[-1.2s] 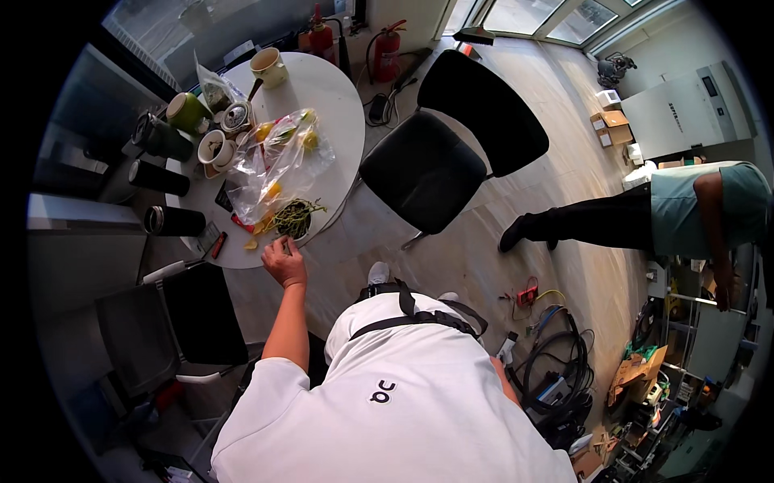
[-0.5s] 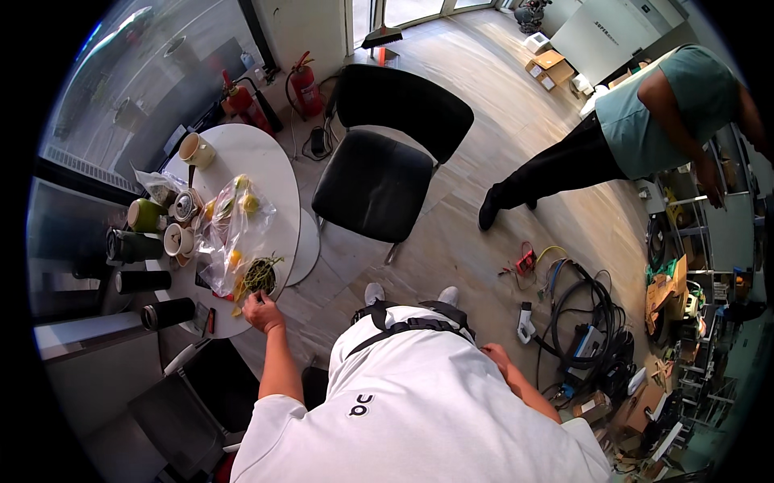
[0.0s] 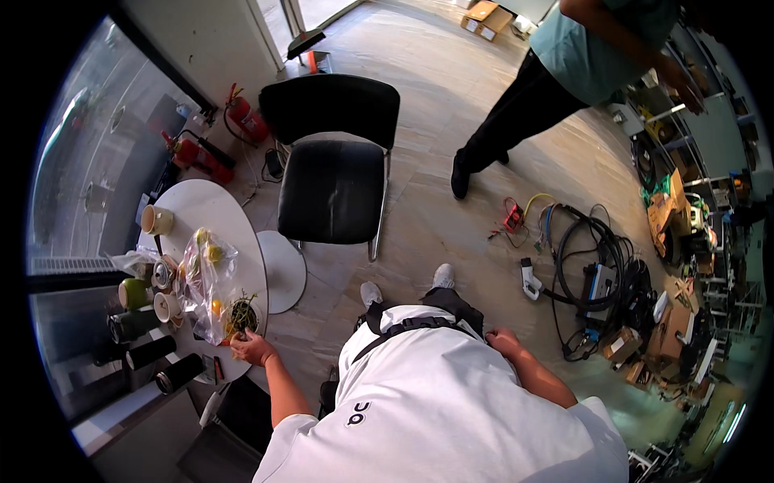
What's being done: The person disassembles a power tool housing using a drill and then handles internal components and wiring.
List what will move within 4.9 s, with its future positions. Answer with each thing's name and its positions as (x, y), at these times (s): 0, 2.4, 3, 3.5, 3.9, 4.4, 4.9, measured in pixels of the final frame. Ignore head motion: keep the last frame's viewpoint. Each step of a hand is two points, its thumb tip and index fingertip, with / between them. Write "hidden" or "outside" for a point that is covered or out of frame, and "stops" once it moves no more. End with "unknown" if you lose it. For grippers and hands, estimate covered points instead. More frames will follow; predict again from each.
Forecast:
left hand: (246, 328)/(239, 335) (722, 116)/(726, 120) (737, 161)/(740, 164) unknown
right hand: (486, 338)/(487, 343) (624, 225)/(623, 227) (667, 224)/(664, 226) (680, 262)/(678, 262) (689, 279)/(688, 279) (699, 291)/(697, 292) (707, 296)/(705, 297)

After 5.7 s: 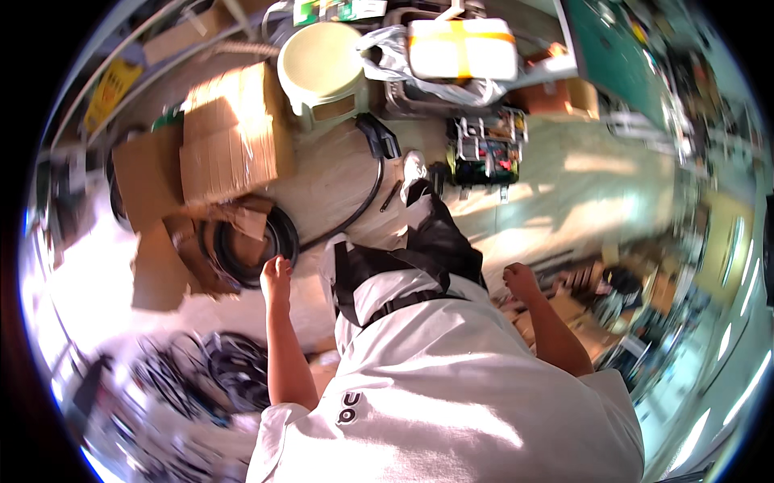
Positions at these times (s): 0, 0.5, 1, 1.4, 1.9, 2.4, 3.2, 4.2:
black charging gun with exposed wires and cable: (379, 136) (379, 136) (379, 136) (379, 136) (379, 136) (387, 142) (403, 221) (407, 239)
left hand: (281, 257)/(284, 257) (350, 232)/(347, 232) (348, 216)/(342, 213) (362, 236)/(355, 229) (361, 206)/(356, 201) (357, 198)/(350, 195) (411, 222)/(386, 208) (423, 246)/(401, 235)
right hand: (505, 272)/(504, 274) (442, 171)/(442, 156) (449, 163)/(450, 150) (458, 174)/(460, 161) (388, 134)/(396, 126) (393, 151)/(402, 146) (415, 246)/(420, 236) (482, 157)/(496, 157)

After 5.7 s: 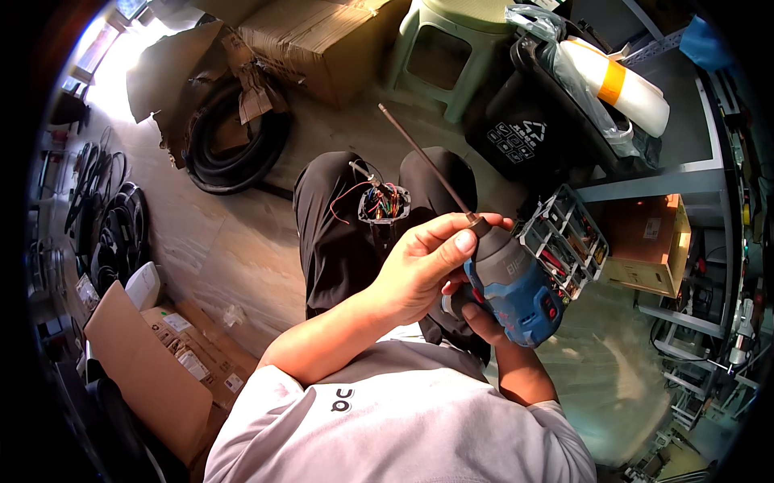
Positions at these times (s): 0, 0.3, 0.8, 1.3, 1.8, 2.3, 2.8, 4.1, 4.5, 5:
blue cordless drill: (510, 287) (514, 296) (488, 317) (465, 340) (468, 343) (476, 324) (293, 219) (211, 121) (243, 119) (249, 138)
long dark screwdriver bit: (426, 161) (419, 178) (476, 172) (516, 267) (521, 257) (591, 284) (562, 294) hidden hidden hidden
left hand: (467, 229)/(496, 218) (466, 238)/(499, 226) (487, 274)/(504, 269) (491, 332)/(486, 316) (487, 330)/(485, 318) (464, 262)/(474, 269) (264, 91)/(292, 91) (191, 31)/(218, 18) (235, 40)/(252, 24) (222, 48)/(260, 44)
right hand: (461, 310)/(460, 276) (465, 312)/(465, 289) (500, 296)/(498, 265) (516, 266)/(482, 270) (532, 247)/(495, 271) (621, 273)/(601, 267) (554, 289)/(550, 287) (576, 264)/(573, 267) (576, 257)/(575, 264) (589, 269)/(586, 270)

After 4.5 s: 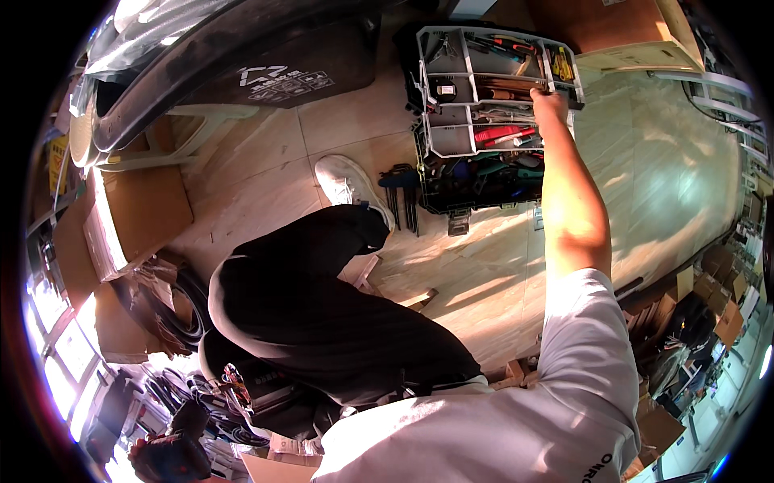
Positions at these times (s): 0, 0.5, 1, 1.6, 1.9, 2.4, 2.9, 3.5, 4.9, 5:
blue cordless drill: (173, 453) (183, 453) (185, 452) (182, 449) (194, 456) (195, 455) (197, 452) (201, 450) outside outside
slim bronze screwdriver bit: hidden hidden hidden (512, 81) (509, 80) (489, 87) (463, 166) (546, 129) (395, 445) (372, 449)
left hand: (142, 465)/(126, 443) (146, 470)/(136, 445) (146, 463)/(138, 441) (130, 461)/(131, 443) (138, 476)/(145, 462) (145, 473)/(142, 447) outside/(145, 454) (171, 471)/(151, 441) outside/(335, 464) outside/(326, 458)
right hand: (531, 88)/(538, 94) (558, 99)/(556, 102) (532, 94)/(526, 98) (524, 91)/(515, 87) (517, 91)/(517, 88) (503, 91)/(502, 85) (465, 171)/(472, 170) (538, 129)/(520, 124) (410, 462)/(363, 445) (391, 468)/(353, 447)

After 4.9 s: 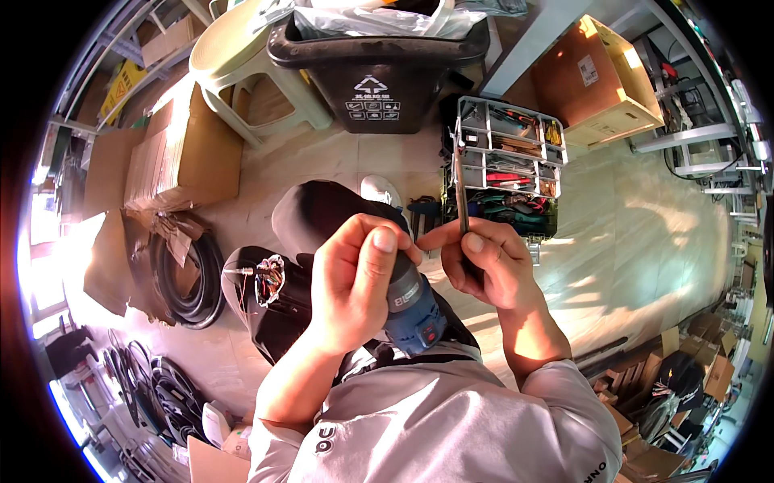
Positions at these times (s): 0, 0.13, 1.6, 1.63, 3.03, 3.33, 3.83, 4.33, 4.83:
blue cordless drill: (409, 308) (399, 317) (236, 399) (234, 397) (234, 393) (232, 412) (264, 398) (245, 396) (246, 392)
long dark screwdriver bit: hidden hidden (213, 381) (212, 380) (215, 377) (207, 391) (224, 339) (503, 188) hidden
slim bronze screwdriver bit: (462, 205) (445, 211) (261, 204) (262, 207) (292, 233) (296, 245) hidden hidden hidden
left hand: (390, 232)/(406, 240) (399, 253)/(400, 233) (196, 394)/(198, 380) (196, 393)/(198, 380) (194, 389)/(200, 374) (181, 408)/(183, 389) (189, 345)/(203, 320) (180, 357)/(183, 326) (177, 360)/(181, 332)
right hand: (468, 232)/(427, 239) (450, 248)/(414, 251) (255, 218)/(266, 228) (254, 220)/(265, 229) (287, 232)/(288, 241) (289, 251)/(295, 257) (297, 326)/(280, 315) (507, 176)/(494, 180) (486, 138)/(481, 142)

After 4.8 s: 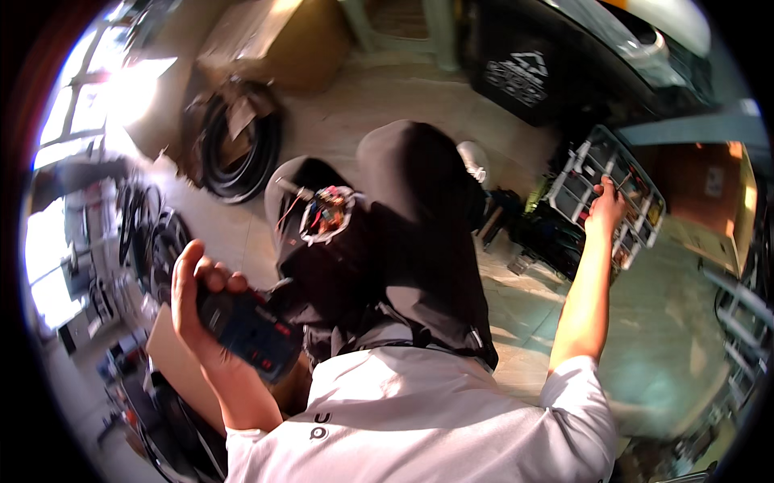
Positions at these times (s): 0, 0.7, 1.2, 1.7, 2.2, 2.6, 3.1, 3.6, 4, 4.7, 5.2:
black charging gun with exposed wires and cable: (329, 227) (329, 227) (331, 233) (287, 260) (198, 282) (203, 263) (217, 250) (217, 252) stops
blue cordless drill: (250, 332) (283, 368) (274, 351) (292, 334) (247, 355) (242, 335) (227, 326) stops
slim bronze screwdriver bit: hidden hidden hidden hidden hidden hidden (271, 225) (272, 246) (281, 261) (282, 269) (283, 282)
left hand: (183, 270)/(200, 238) (239, 294)/(261, 284) (266, 292)/(275, 282) (295, 273)/(289, 245) (244, 297)/(247, 294) (229, 274)/(234, 278) (207, 279)/(215, 286) (204, 283)/(214, 287) (204, 285)/(213, 284) (209, 288)/(212, 287) (206, 287)/(211, 291)
right hand: (608, 180)/(602, 180) (376, 237)/(369, 223) (345, 246)/(356, 219) (277, 243)/(299, 210) (159, 262)/(161, 229) (133, 236)/(137, 216) (256, 221)/(266, 232) (253, 254)/(263, 251) (259, 262)/(272, 259) (268, 270)/(265, 260) (265, 274)/(268, 264)

